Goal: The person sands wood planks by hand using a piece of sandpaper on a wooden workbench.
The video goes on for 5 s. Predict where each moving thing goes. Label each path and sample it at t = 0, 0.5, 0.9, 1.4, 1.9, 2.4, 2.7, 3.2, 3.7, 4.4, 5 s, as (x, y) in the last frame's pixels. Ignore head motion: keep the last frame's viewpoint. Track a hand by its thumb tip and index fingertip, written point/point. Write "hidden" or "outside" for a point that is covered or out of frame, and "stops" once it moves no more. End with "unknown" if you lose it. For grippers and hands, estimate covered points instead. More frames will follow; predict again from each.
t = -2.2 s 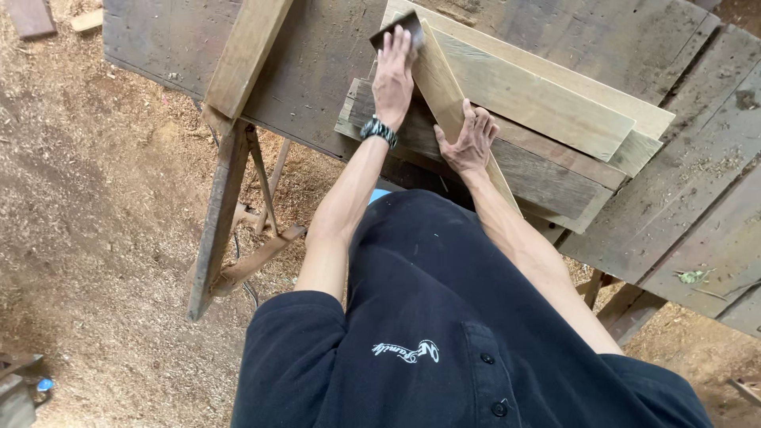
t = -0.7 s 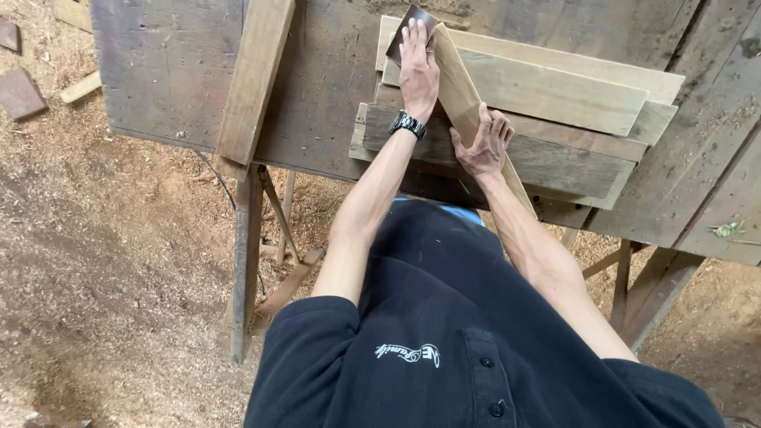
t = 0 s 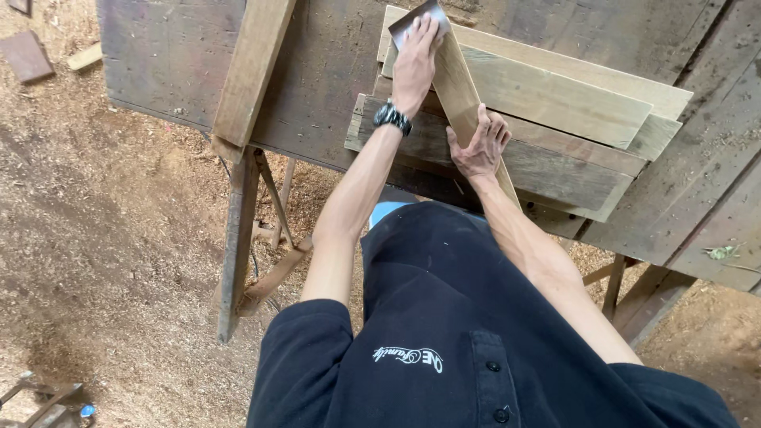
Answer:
dark brown sandpaper piece: (419, 25) (410, 22) (412, 27) (417, 19) (421, 16) (423, 12) (427, 20) (413, 33) (415, 24) (416, 35) (414, 8)
narrow light wood plank: (472, 119) (468, 117) (465, 119) (464, 119) (467, 114) (463, 119) (466, 129) (462, 128) (461, 127) (459, 125) (456, 114)
left hand: (434, 40)/(431, 19) (435, 22)/(433, 2) (426, 36)/(430, 19) (430, 38)/(430, 18) (438, 29)/(437, 12) (436, 26)/(439, 5) (440, 40)/(444, 18) (423, 56)/(428, 36) (425, 44)/(434, 23) (423, 59)/(432, 37) (433, 24)/(436, 3)
right hand: (448, 131)/(483, 104) (443, 130)/(479, 104) (441, 130)/(476, 103) (443, 129)/(479, 102) (443, 130)/(478, 103) (439, 132)/(474, 106) (441, 133)/(475, 106) (440, 132)/(474, 104) (438, 129)/(473, 102) (434, 124)/(470, 98) (431, 122)/(467, 95)

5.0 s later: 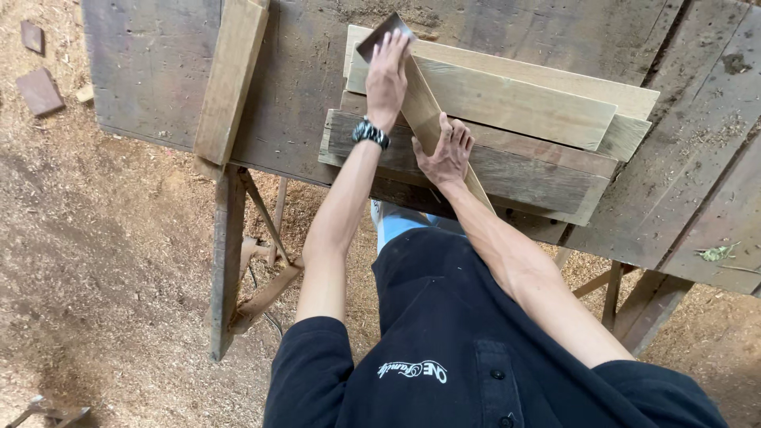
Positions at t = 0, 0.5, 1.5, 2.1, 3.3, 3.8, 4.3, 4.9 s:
dark brown sandpaper piece: (385, 38) (386, 28) (397, 100) (405, 126) (455, 137) (496, 226) (455, 219) (460, 212)
narrow light wood plank: (436, 131) (434, 133) (405, 123) (422, 141) (429, 139) (441, 158) (447, 143) (447, 138)
left hand: (404, 50)/(405, 31) (399, 42)/(402, 22) (398, 120)/(413, 104) (398, 146)/(419, 133) (359, 143)/(381, 100) (376, 169)/(374, 167) (386, 166)/(394, 161) (374, 178)/(379, 134)
right hand: (414, 140)/(445, 112) (412, 144)/(443, 116) (422, 199)/(451, 172) (415, 200)/(443, 180) (441, 147)/(440, 151) (517, 234)/(503, 227) (478, 217)/(462, 219) (478, 219)/(471, 222)

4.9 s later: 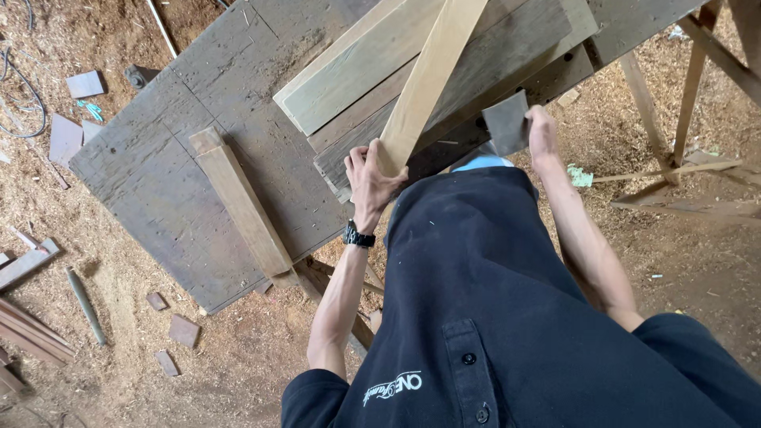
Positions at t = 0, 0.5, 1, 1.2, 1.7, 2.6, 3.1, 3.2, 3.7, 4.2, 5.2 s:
dark brown sandpaper piece: (508, 122) (426, 95) (456, 26) (466, 21) (446, 66) (424, 145) (423, 142) (418, 136) (411, 91) (466, 26) (464, 6)
narrow light wood plank: (424, 86) (423, 87) (420, 94) (422, 91) (411, 103) (411, 103) (411, 103) (411, 103) (409, 97) (413, 89) (421, 73)
left hand: (406, 173)/(376, 141) (396, 170)/(368, 137) (400, 164)/(371, 134) (400, 163)/(373, 134) (410, 125)/(393, 96) (401, 151)/(414, 142) (400, 133)/(397, 118) (403, 126)/(397, 106) (397, 110)/(381, 86) (403, 132)/(392, 107) (402, 126)/(396, 103)
right hand: (529, 110)/(526, 119) (427, 110)/(422, 98) (464, 37)/(461, 29) (461, 58)/(447, 40) (470, 64)/(460, 58) (441, 143)/(433, 133) (428, 150)/(428, 129) (424, 151)/(424, 123) (426, 110)/(410, 95) (476, 42)/(466, 18) (453, 26)/(455, 33)

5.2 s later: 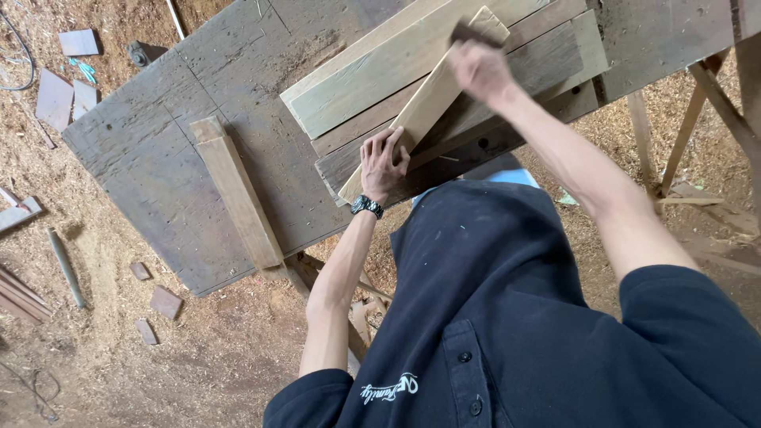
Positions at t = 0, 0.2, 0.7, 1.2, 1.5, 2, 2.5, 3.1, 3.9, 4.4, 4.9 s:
dark brown sandpaper piece: (476, 38) (514, 8) (498, 10) (437, 92) (466, 61) (531, 27) (491, 51) (488, 51) (502, 47) (530, 27) (476, 64)
narrow light wood plank: (426, 105) (430, 98) (427, 95) (424, 103) (425, 110) (445, 102) stops
left hand: (402, 149)/(399, 127) (402, 149)/(399, 127) (403, 146)/(400, 124) (406, 149)/(400, 130) (409, 157)/(400, 129) (411, 170)/(399, 133) stops
right hand: (462, 56)/(464, 63) (477, 18)/(477, 32) (469, 27)/(472, 26) (423, 111)/(427, 111) (448, 72)/(444, 68) (493, 47)/(491, 47) (469, 71)/(468, 83) (474, 72)/(477, 83) (481, 59)/(474, 63) (508, 27)/(506, 37) (480, 83)/(471, 83)

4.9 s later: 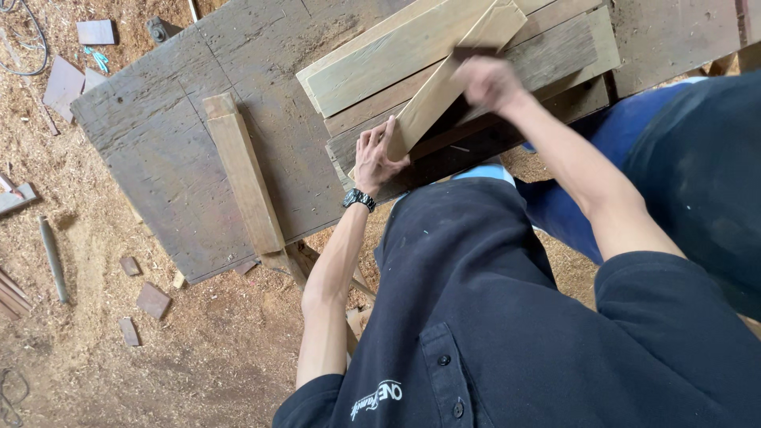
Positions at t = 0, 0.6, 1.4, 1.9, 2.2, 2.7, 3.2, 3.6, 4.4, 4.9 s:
dark brown sandpaper piece: (474, 56) (443, 89) outside (471, 43) outside (487, 14) (419, 111) outside (446, 63) outside
narrow light wood plank: (439, 92) (440, 85) (449, 84) (445, 85) (447, 83) (443, 88) (443, 83) (441, 87) (446, 82) (455, 77)
left hand: (406, 159)/(390, 115) (407, 159)/(390, 114) (411, 159)/(394, 116) (414, 155)/(396, 111) (413, 155)/(395, 112) (413, 157)/(394, 112) (414, 150)/(390, 115) (413, 152)/(392, 116) (419, 151)/(397, 114) (426, 143)/(406, 104)
right hand: (478, 76)/(469, 75) (450, 109)/(449, 109) (502, 12)/(501, 8) (479, 65)/(472, 63) (509, 2)/outside (482, 47)/(483, 47) (421, 128)/(423, 131) (497, 11)/(493, 21) (437, 82)/(434, 73) outside

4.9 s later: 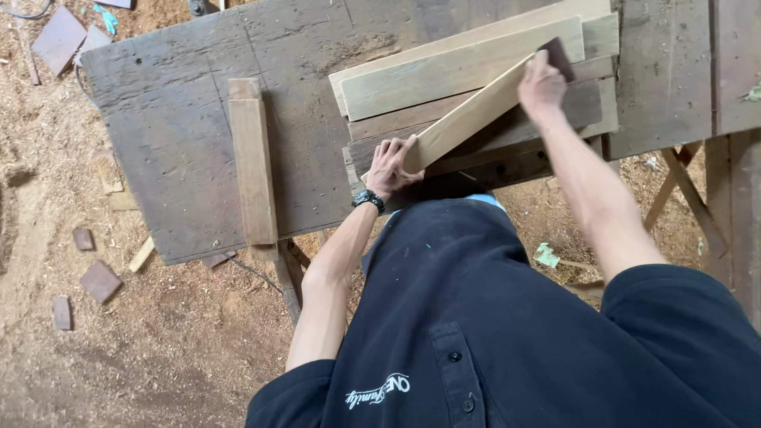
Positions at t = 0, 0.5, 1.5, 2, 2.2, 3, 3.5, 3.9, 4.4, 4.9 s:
dark brown sandpaper piece: (554, 61) (478, 93) (489, 86) (550, 60) (512, 99) (503, 45) (515, 53) (525, 57) (516, 61) (507, 33)
narrow light wood plank: (459, 122) (449, 129) (454, 130) (461, 123) (453, 127) (428, 116) (425, 122) stops
left hand: (420, 174)/(411, 135) (415, 176)/(406, 138) (416, 182)/(408, 139) (418, 177)/(408, 135) (425, 166)/(405, 135) (449, 115)/(458, 91) stops
right hand: (524, 71)/(527, 64) (467, 106)/(474, 100) (475, 99)/(471, 104) (523, 76)/(523, 75) (499, 113)/(497, 114) (487, 56)/(490, 62) (500, 58)/(502, 66) (511, 64)/(516, 70) (504, 69)/(509, 78) (497, 43)/(497, 49)

